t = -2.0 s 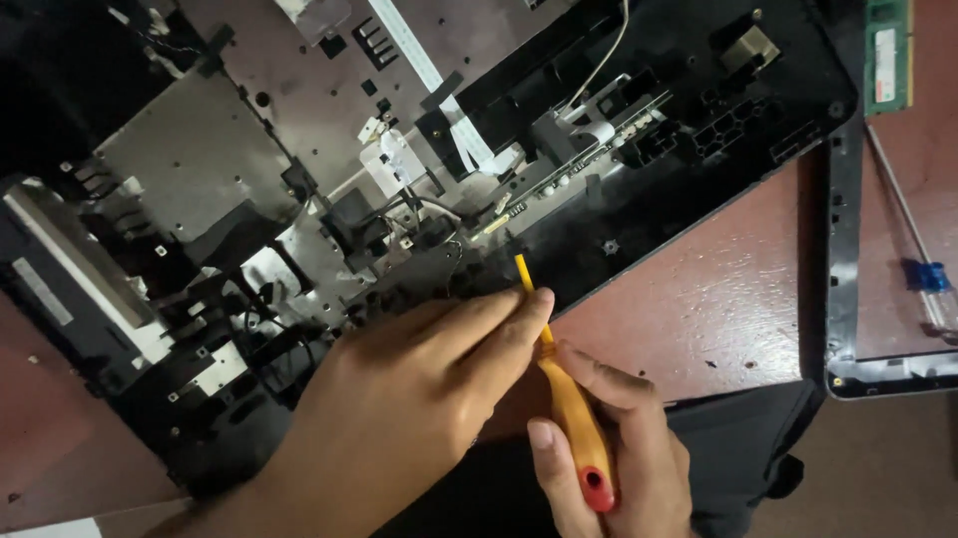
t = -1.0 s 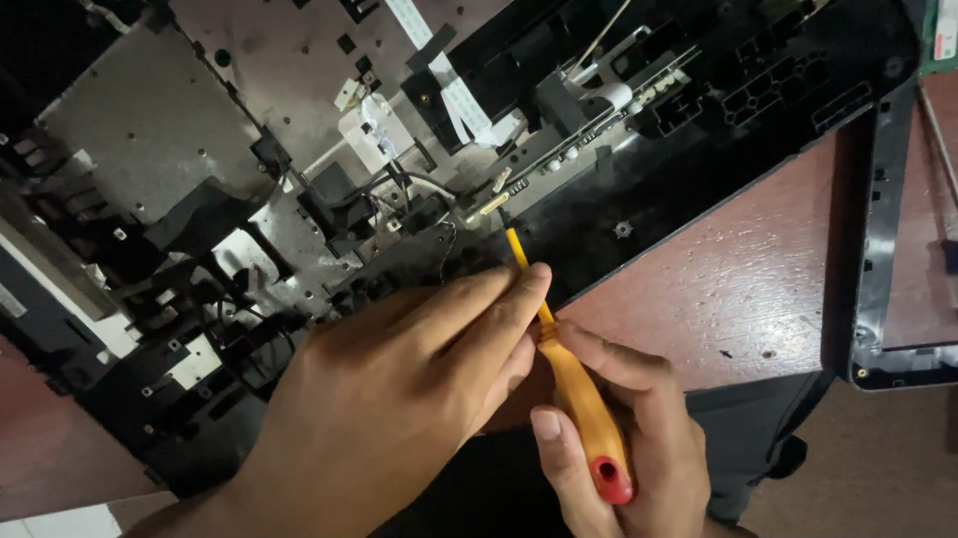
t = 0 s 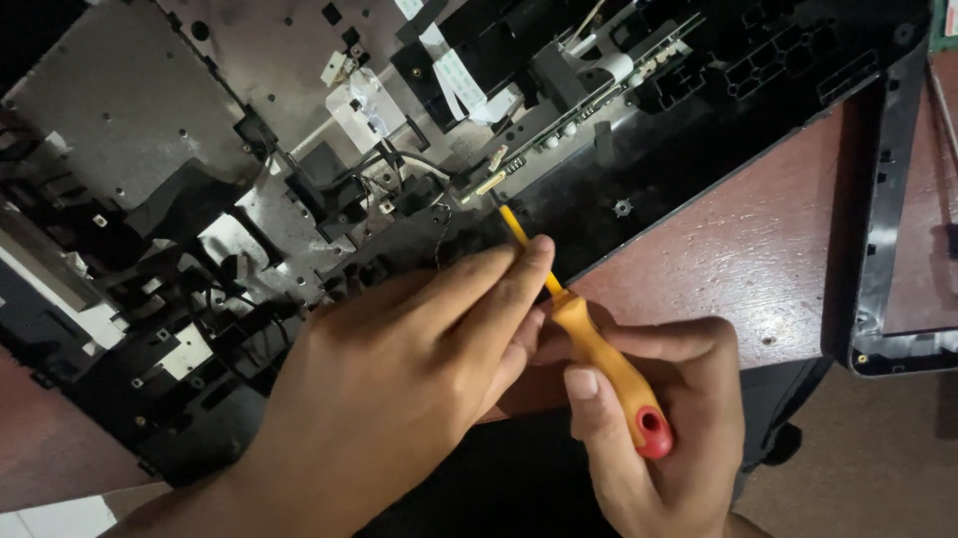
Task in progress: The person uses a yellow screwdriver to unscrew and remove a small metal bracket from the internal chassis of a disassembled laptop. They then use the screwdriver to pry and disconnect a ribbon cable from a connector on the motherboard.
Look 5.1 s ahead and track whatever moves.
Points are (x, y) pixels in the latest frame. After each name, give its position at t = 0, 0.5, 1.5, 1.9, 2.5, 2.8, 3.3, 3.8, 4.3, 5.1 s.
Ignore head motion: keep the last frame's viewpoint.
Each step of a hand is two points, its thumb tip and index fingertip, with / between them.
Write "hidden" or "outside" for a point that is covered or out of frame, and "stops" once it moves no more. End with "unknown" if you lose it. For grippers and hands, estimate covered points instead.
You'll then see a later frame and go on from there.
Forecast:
yellow screwdriver with red end cap: (575, 320) (574, 323) (582, 316) (581, 314) (583, 315) (585, 315) (591, 313) (583, 311) (586, 303) (589, 327)
black laptop chassis: (299, 42) (299, 42) (299, 42) (299, 42) (299, 42) (299, 42) (299, 42) (304, 38) outside (253, 71)
left hand: (539, 321)/(541, 249) (540, 320)/(545, 252) (540, 319)/(553, 250) (547, 307)/(550, 251) (547, 311)/(552, 248) (545, 315)/(553, 249) (550, 307)/(560, 253) (517, 316)/(507, 329) (488, 339)/(507, 326) (487, 354)/(521, 329)
right hand: (581, 376)/(615, 346) (579, 388)/(615, 354) (575, 360)/(609, 315) (577, 363)/(613, 323) (583, 358)/(617, 321) (570, 360)/(622, 317) (591, 343)/(623, 324) (580, 345)/(601, 307) (594, 335)/(597, 306) (576, 351)/(605, 333)

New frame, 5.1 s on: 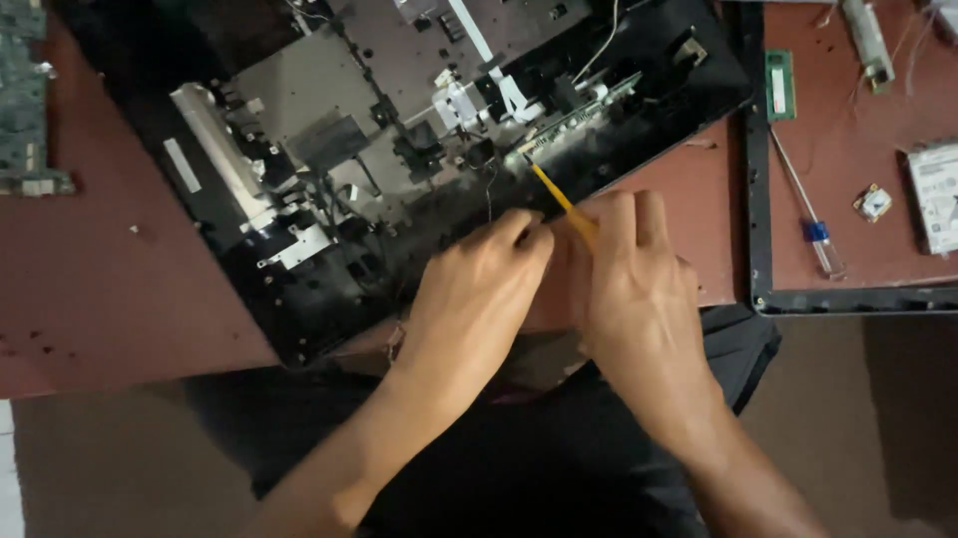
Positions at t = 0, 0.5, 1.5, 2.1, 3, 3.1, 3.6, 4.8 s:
left hand: (506, 272)/(533, 246) (505, 276)/(531, 250) (492, 282)/(531, 249) (495, 277)/(534, 241) (492, 280)/(536, 241) (494, 276)/(535, 241) (495, 282)/(536, 242) (487, 284)/(541, 236)

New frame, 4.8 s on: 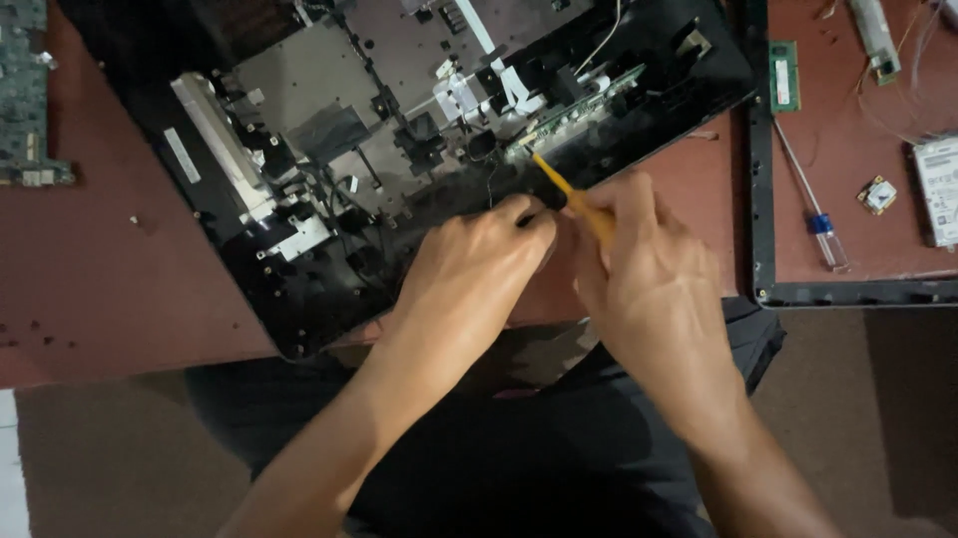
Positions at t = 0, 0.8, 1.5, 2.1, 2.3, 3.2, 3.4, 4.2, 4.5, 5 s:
yellow screwdriver with red end cap: (581, 205) (581, 212) (579, 199) (569, 193) (583, 200) (581, 191) (586, 191) (797, 207) (716, 176) (714, 260)
black laptop chassis: (407, 60) (401, 58) (402, 60) (395, 59) (397, 54) (389, 52) (392, 60) (398, 56) (410, 62) (453, 56)
left hand: (485, 267)/(540, 218) (488, 264)/(546, 218) (490, 265)/(541, 226) (493, 258)/(541, 219) (490, 261)/(532, 233) (484, 264)/(541, 219) (483, 265)/(544, 218) (500, 248)/(524, 224) (498, 270)/(523, 254) (707, 294)/(712, 277)
right hand: (569, 220)/(602, 211) (596, 233)/(582, 204) (591, 207)/(596, 213) (576, 211)/(561, 187) (593, 219)/(595, 181) (577, 208)/(595, 194) (584, 190)/(593, 192) (770, 219)/(799, 229) (708, 183)/(724, 182) (692, 279)/(689, 274)

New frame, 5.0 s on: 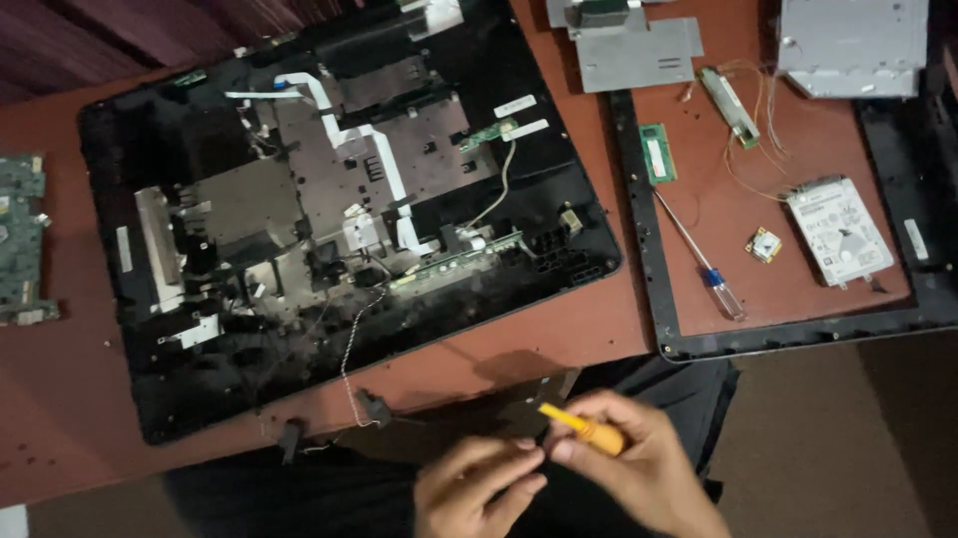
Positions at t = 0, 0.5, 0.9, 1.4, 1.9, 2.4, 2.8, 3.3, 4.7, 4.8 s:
yellow screwdriver with red end cap: (581, 426) (594, 446) (565, 462) (539, 487) (526, 504) (533, 494) (526, 476) (518, 453) (542, 454) (541, 454)
left hand: (536, 469)/(538, 454) (582, 483)/(591, 483) (499, 465)/(486, 464) (461, 492)/(448, 483) (450, 520)/(437, 505) (464, 496)/(459, 489) (469, 445)/(461, 440) (465, 424)/(470, 419) (475, 396)/(486, 386) (472, 401)/(481, 390)
right hand: (555, 442)/(556, 435) (570, 492)/(571, 458) (559, 472)/(545, 447) (543, 497)/(521, 471) (536, 513)/(509, 488) (543, 523)/(519, 478) (534, 491)/(506, 456) (535, 477)/(507, 435) (534, 463)/(525, 429) (532, 470)/(522, 430)

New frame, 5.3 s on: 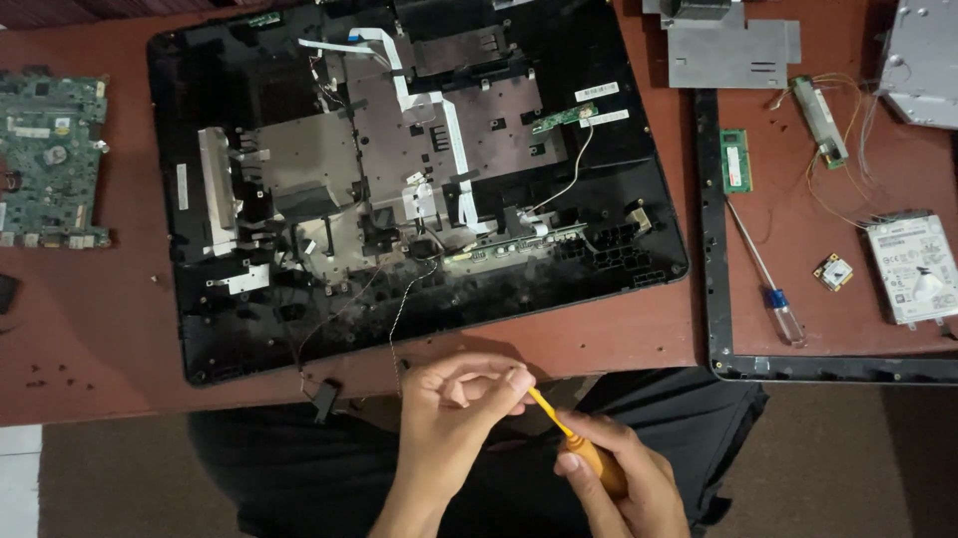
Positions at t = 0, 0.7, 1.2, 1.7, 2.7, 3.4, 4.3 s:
yellow screwdriver with red end cap: (576, 442) (580, 443) (580, 457) (579, 460) (595, 441) (616, 439) (602, 465)
left hand: (528, 373)/(531, 373) (537, 393)/(536, 376) (514, 380)/(528, 383) (506, 387)/(517, 380) (553, 386)/(560, 368) (541, 354)/(560, 358) (505, 388)/(489, 355)
right hand: (562, 455)/(557, 416) (566, 458)/(562, 419) (571, 475)/(567, 431) (570, 477)/(562, 431) (587, 459)/(578, 407) (618, 463)/(613, 429) (607, 490)/(603, 447)

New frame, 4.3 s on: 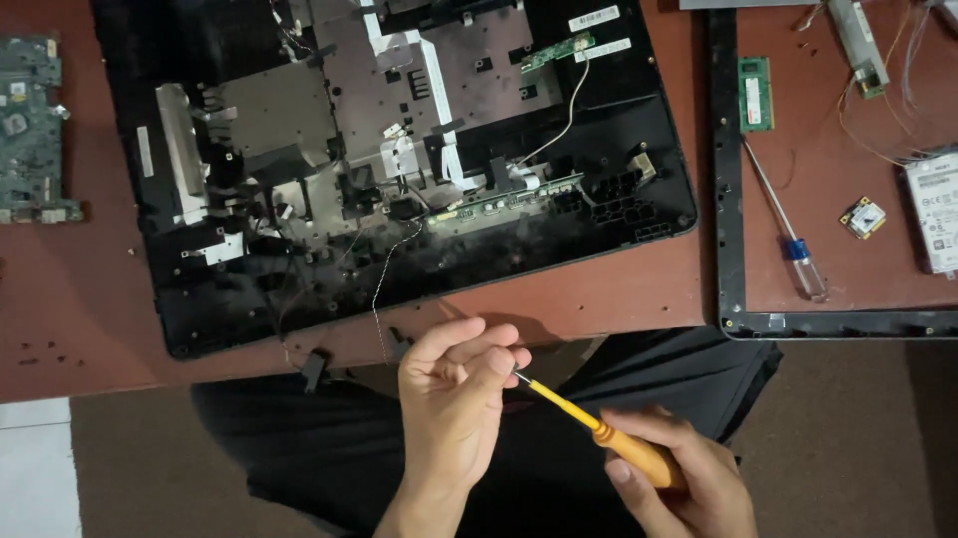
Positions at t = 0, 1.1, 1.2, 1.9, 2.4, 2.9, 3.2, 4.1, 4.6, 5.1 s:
yellow screwdriver with red end cap: (605, 435) (597, 436) (597, 435) (589, 435) (588, 429) (581, 426) (584, 421) (667, 308) (643, 284) (628, 271)
left hand: (501, 357)/(483, 323) (481, 357)/(456, 331) (480, 359)/(456, 334) (476, 359)/(451, 345) (480, 358)/(454, 349) (493, 363)/(469, 348) (502, 365)/(469, 336) (615, 315)/(606, 265) (620, 286)/(630, 240) (614, 280)/(622, 244)
right hand: (609, 460)/(605, 416) (607, 456)/(592, 413) (605, 456)/(593, 412) (595, 458)/(585, 410) (594, 454)/(584, 405) (584, 449)/(576, 407) (589, 449)/(585, 403) (665, 338)/(675, 288) (639, 343)/(645, 262) (626, 322)/(628, 249)

